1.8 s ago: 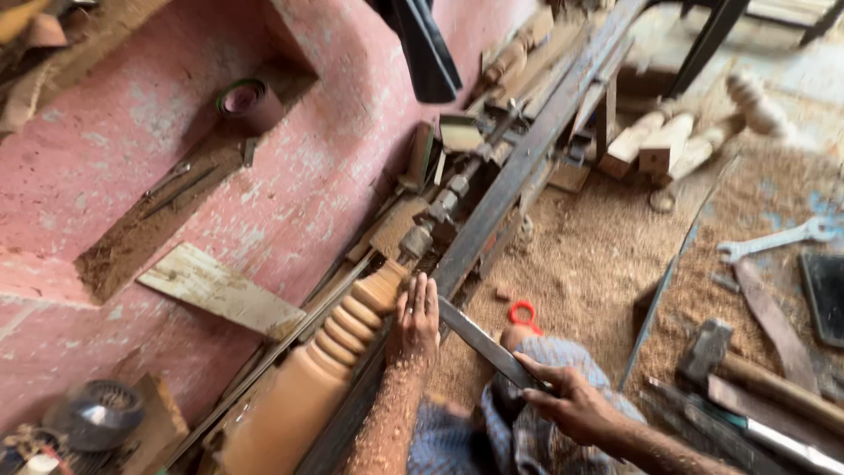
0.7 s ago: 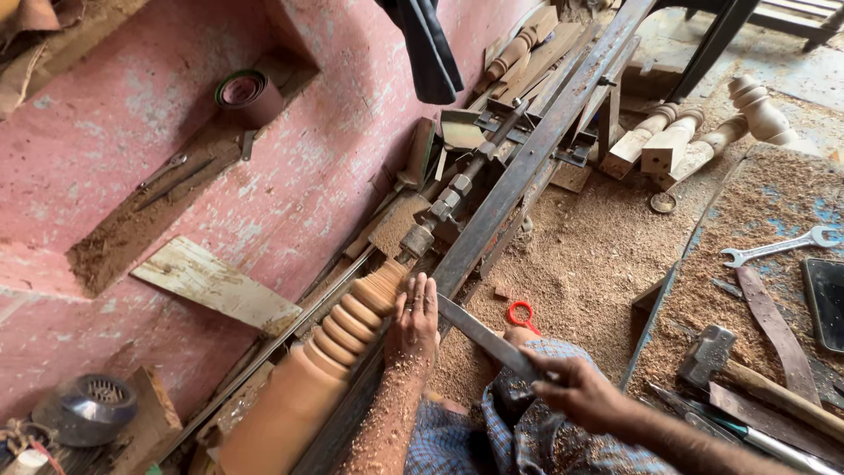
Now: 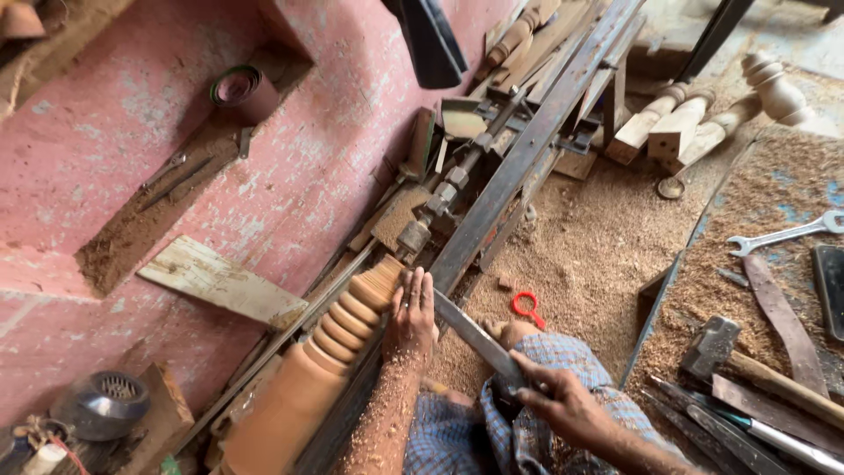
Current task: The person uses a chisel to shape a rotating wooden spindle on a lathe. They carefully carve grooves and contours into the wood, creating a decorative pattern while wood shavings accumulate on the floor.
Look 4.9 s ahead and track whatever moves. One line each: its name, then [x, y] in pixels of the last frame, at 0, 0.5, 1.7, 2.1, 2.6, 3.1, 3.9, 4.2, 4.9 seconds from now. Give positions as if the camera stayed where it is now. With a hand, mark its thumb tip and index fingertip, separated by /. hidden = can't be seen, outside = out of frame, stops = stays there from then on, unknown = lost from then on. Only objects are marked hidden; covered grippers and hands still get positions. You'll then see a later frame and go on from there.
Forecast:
wide pointed steel chisel: [479, 339] [483, 331] [474, 345] [470, 346] [486, 296] [486, 335] [491, 292] [495, 315] [501, 292]
right hand: [523, 395]/[516, 355] [523, 383]/[514, 338] [509, 398]/[505, 356] [501, 404]/[497, 360] [554, 313]/[530, 294] [534, 381]/[521, 345] [562, 302]/[532, 292] [557, 349]/[541, 333] [565, 307]/[536, 288]

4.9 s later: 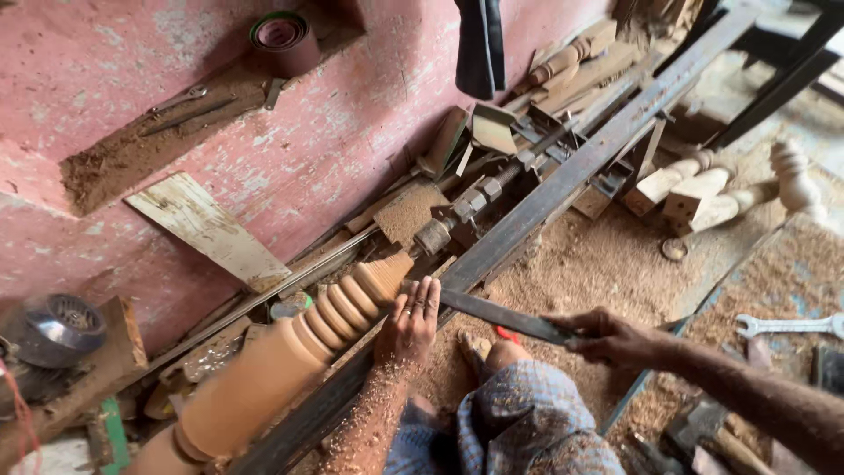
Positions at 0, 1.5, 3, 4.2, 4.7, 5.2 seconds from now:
wide pointed steel chisel: [504, 318] [514, 307] [503, 321] [502, 333] [517, 304] [490, 343]
left hand: [426, 305]/[436, 280] [440, 296]/[445, 269] [443, 297]/[444, 267] [437, 299]/[446, 270] [437, 299]/[440, 269] [429, 298]/[438, 268]
right hand: [567, 350]/[540, 323] [577, 341]/[554, 316] [571, 372]/[551, 345] [552, 386]/[539, 365] [581, 330]/[554, 310] [538, 402]/[527, 366]

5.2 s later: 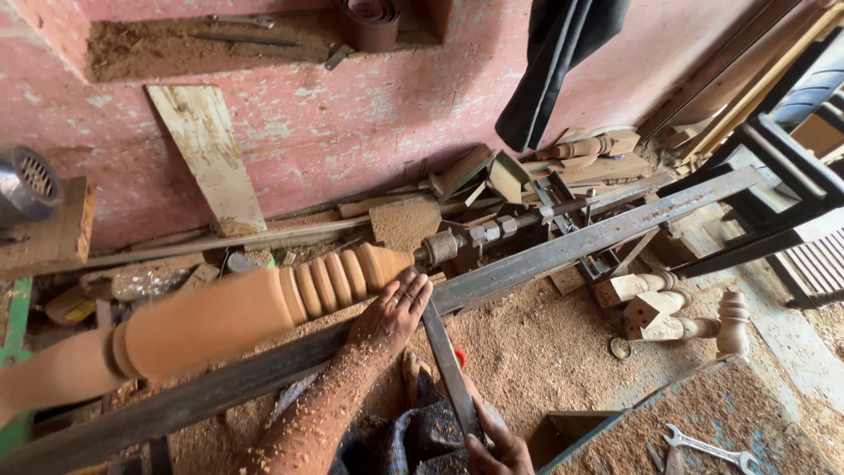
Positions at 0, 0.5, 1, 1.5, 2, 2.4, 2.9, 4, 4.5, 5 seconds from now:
wide pointed steel chisel: [448, 369] [445, 367] [479, 355] [478, 364] [501, 336] [455, 355] [501, 341] [628, 427] outside outside
left hand: [408, 305]/[428, 280] [408, 309]/[431, 283] [397, 320]/[420, 280] [410, 331]/[420, 281] [396, 333]/[409, 285] [393, 333]/[411, 284] [397, 336]/[408, 286] [384, 405]/[399, 362] [371, 393]/[369, 366] [369, 388]/[366, 366]
right hand: [471, 442]/[472, 405] [452, 438]/[459, 409] [481, 427]/[474, 402] [435, 465]/[437, 421] [483, 446]/[467, 429] outside/[413, 449] [481, 446]/[467, 423] outside outside outside

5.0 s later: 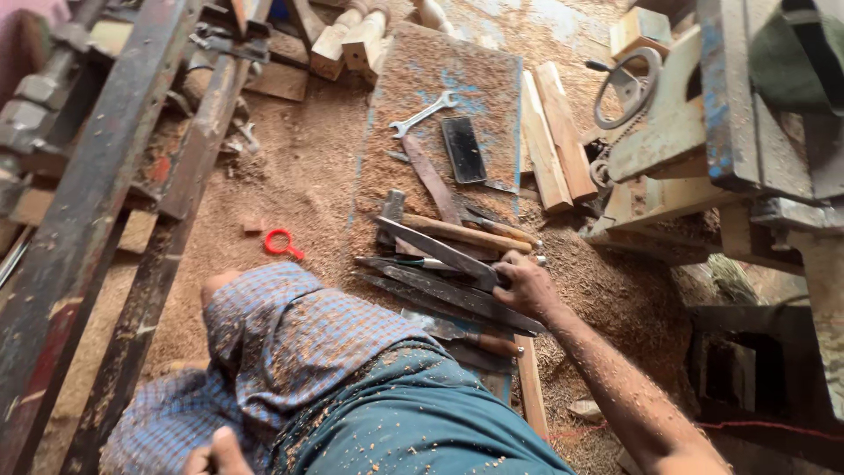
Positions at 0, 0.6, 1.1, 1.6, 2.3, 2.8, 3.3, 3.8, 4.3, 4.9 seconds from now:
wide pointed steel chisel: [446, 253] [443, 228] [443, 228] [443, 228] hidden hidden hidden hidden hidden hidden
narrow dark steel chisel: hidden [471, 274] [452, 269] [501, 265] [303, 420] [218, 363] [130, 367] [143, 363] [129, 374] [136, 371]
dark flat pointed chisel: [460, 297] [452, 282] [446, 302] [446, 302] hidden hidden hidden hidden hidden hidden
left hand: [221, 424]/[200, 417] [183, 408]/[164, 404] unknown
right hand: [496, 284]/[496, 271] [495, 320]/[498, 298] [509, 287]/[510, 285] [575, 261]/[571, 266] [390, 388]/[390, 380] [267, 375]/[260, 360] [172, 366]/[140, 353] [183, 351]/[149, 345] [172, 371]/[143, 358] [182, 359]/[157, 351]

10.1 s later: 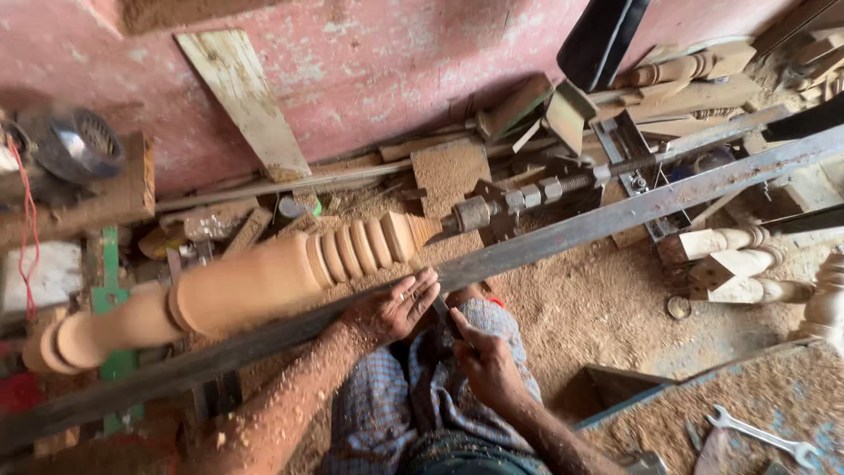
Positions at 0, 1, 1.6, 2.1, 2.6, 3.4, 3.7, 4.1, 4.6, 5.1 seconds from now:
narrow dark steel chisel: [444, 314] [441, 318] [441, 313] [441, 316] [438, 313] [451, 309] [439, 308] [453, 300] [460, 296] [442, 312]
right hand: [457, 346]/[454, 311] [447, 347]/[450, 314] [452, 353]/[450, 319] [448, 349]/[451, 314] [445, 351]/[449, 317] [466, 339]/[459, 303] [444, 344]/[451, 314] [477, 333]/[464, 302] [481, 324]/[466, 298] [451, 346]/[452, 316]

